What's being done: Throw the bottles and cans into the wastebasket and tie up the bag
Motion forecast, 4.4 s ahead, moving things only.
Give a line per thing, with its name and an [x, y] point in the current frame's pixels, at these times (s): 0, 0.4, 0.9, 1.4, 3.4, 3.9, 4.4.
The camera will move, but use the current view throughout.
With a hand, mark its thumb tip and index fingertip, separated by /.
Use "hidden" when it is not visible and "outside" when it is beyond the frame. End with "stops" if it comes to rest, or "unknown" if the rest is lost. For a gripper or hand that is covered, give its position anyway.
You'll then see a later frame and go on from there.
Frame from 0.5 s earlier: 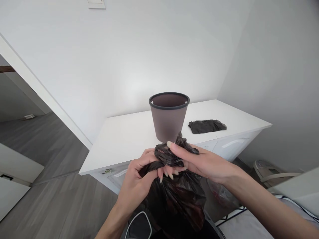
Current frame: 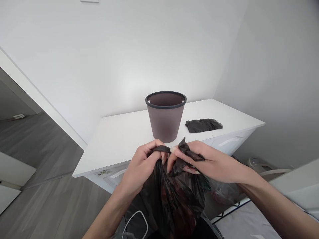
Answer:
filled black trash bag: [172, 193] [170, 171] [174, 182] [165, 167] hidden [195, 105] [194, 106]
left hand: [164, 155]/[162, 162] [163, 148]/[169, 156] [171, 130]/[181, 134] [138, 132]/[147, 136] [143, 137]/[143, 141] [145, 138]/[144, 144] [146, 138]/[145, 143]
right hand: [170, 155]/[174, 171] [187, 137]/[179, 139] [180, 137]/[170, 144] [198, 150]/[183, 150] unknown

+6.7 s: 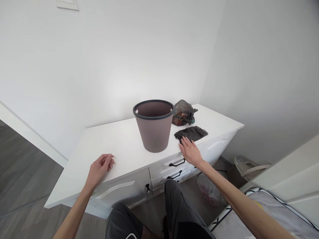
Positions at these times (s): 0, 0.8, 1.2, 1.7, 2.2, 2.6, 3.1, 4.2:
empty black bin liner: [191, 133] [179, 161] [172, 176] [163, 188] [164, 199] [174, 190] [185, 199] [162, 185]
left hand: [114, 154]/[114, 160] [131, 168]/[131, 166] [157, 171]/[154, 177] [141, 168]/[136, 180] [136, 176]/[140, 165] [142, 189]/[152, 186] [170, 179]/[175, 159] [146, 177]/[149, 176]
right hand: [181, 145]/[181, 139] [191, 161]/[183, 162] [188, 156]/[180, 156] [178, 164]/[177, 164] [179, 164]/[173, 173] [191, 161]/[196, 176] [186, 161]/[193, 174] [194, 143]/[202, 164]

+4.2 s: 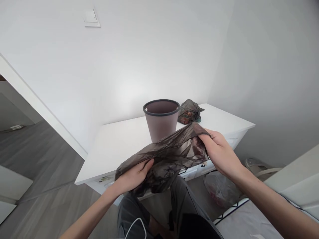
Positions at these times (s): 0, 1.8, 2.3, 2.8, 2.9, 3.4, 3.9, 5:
empty black bin liner: [164, 159] hidden [172, 103] [165, 103] [164, 107] [161, 109] [160, 113] [155, 118]
mauve plastic wastebasket: [161, 121] [161, 121] [161, 121] [161, 121] [161, 121] [161, 121] [158, 117] [155, 122]

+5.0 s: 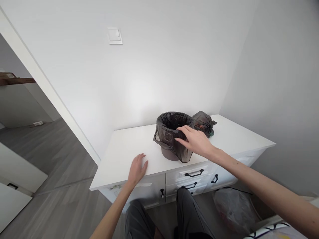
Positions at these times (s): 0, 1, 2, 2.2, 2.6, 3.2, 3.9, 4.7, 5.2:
empty black bin liner: [173, 133] [209, 131] [237, 126] stops
mauve plastic wastebasket: [173, 138] [208, 136] [235, 130] stops
left hand: [148, 162]/[148, 156] [145, 158]/[146, 158] [144, 157]/[145, 157] [144, 157]/[145, 158] [144, 156]/[145, 157] [146, 156]/[146, 157] [147, 157]/[147, 157] [146, 155]/[145, 155] [145, 153]/[144, 155]
right hand: [177, 138]/[176, 130] [212, 127]/[221, 128] unknown

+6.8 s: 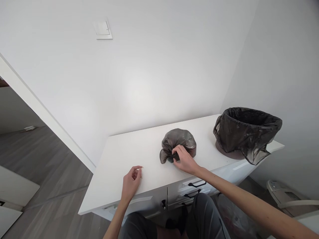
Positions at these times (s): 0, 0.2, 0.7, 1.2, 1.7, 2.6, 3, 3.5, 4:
filled black trash bag: [178, 145] [168, 148] [170, 146] [171, 146] [170, 145] [168, 149] [168, 150] [167, 150] [165, 152]
left hand: [142, 169]/[143, 169] [144, 168]/[145, 165] [167, 149]/[172, 149] [157, 133]/[160, 132] [165, 139]/[169, 137] [168, 151]/[173, 148] [166, 157]/[169, 155] [158, 163]/[157, 167] [148, 158]/[151, 141]
right hand: [177, 157]/[173, 154] [175, 161]/[171, 155] [172, 159]/[173, 160] [184, 165]/[187, 169] [173, 155]/[178, 153] [174, 157]/[176, 152] [181, 151]/[183, 155] [195, 146]/[197, 151] [187, 153]/[189, 158]

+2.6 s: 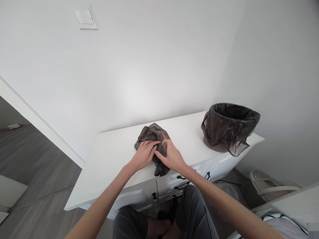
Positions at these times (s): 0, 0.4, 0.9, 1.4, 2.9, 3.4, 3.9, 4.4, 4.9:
filled black trash bag: [154, 145] [154, 146] [154, 146] [151, 148] [151, 151] [151, 150] [158, 148] [158, 150] [157, 154]
left hand: [154, 147]/[159, 144] [152, 153]/[155, 151] [145, 159]/[144, 163] [135, 155]/[138, 137] [108, 153]/[93, 146] [135, 162]/[140, 159] [152, 162]/[161, 155] [153, 167]/[167, 160] [154, 158]/[154, 144]
right hand: [160, 153]/[163, 148] [167, 147]/[169, 151] [181, 142]/[183, 146] [174, 149]/[176, 153] [172, 153]/[176, 157] [175, 152]/[178, 156] [177, 149]/[179, 154] stops

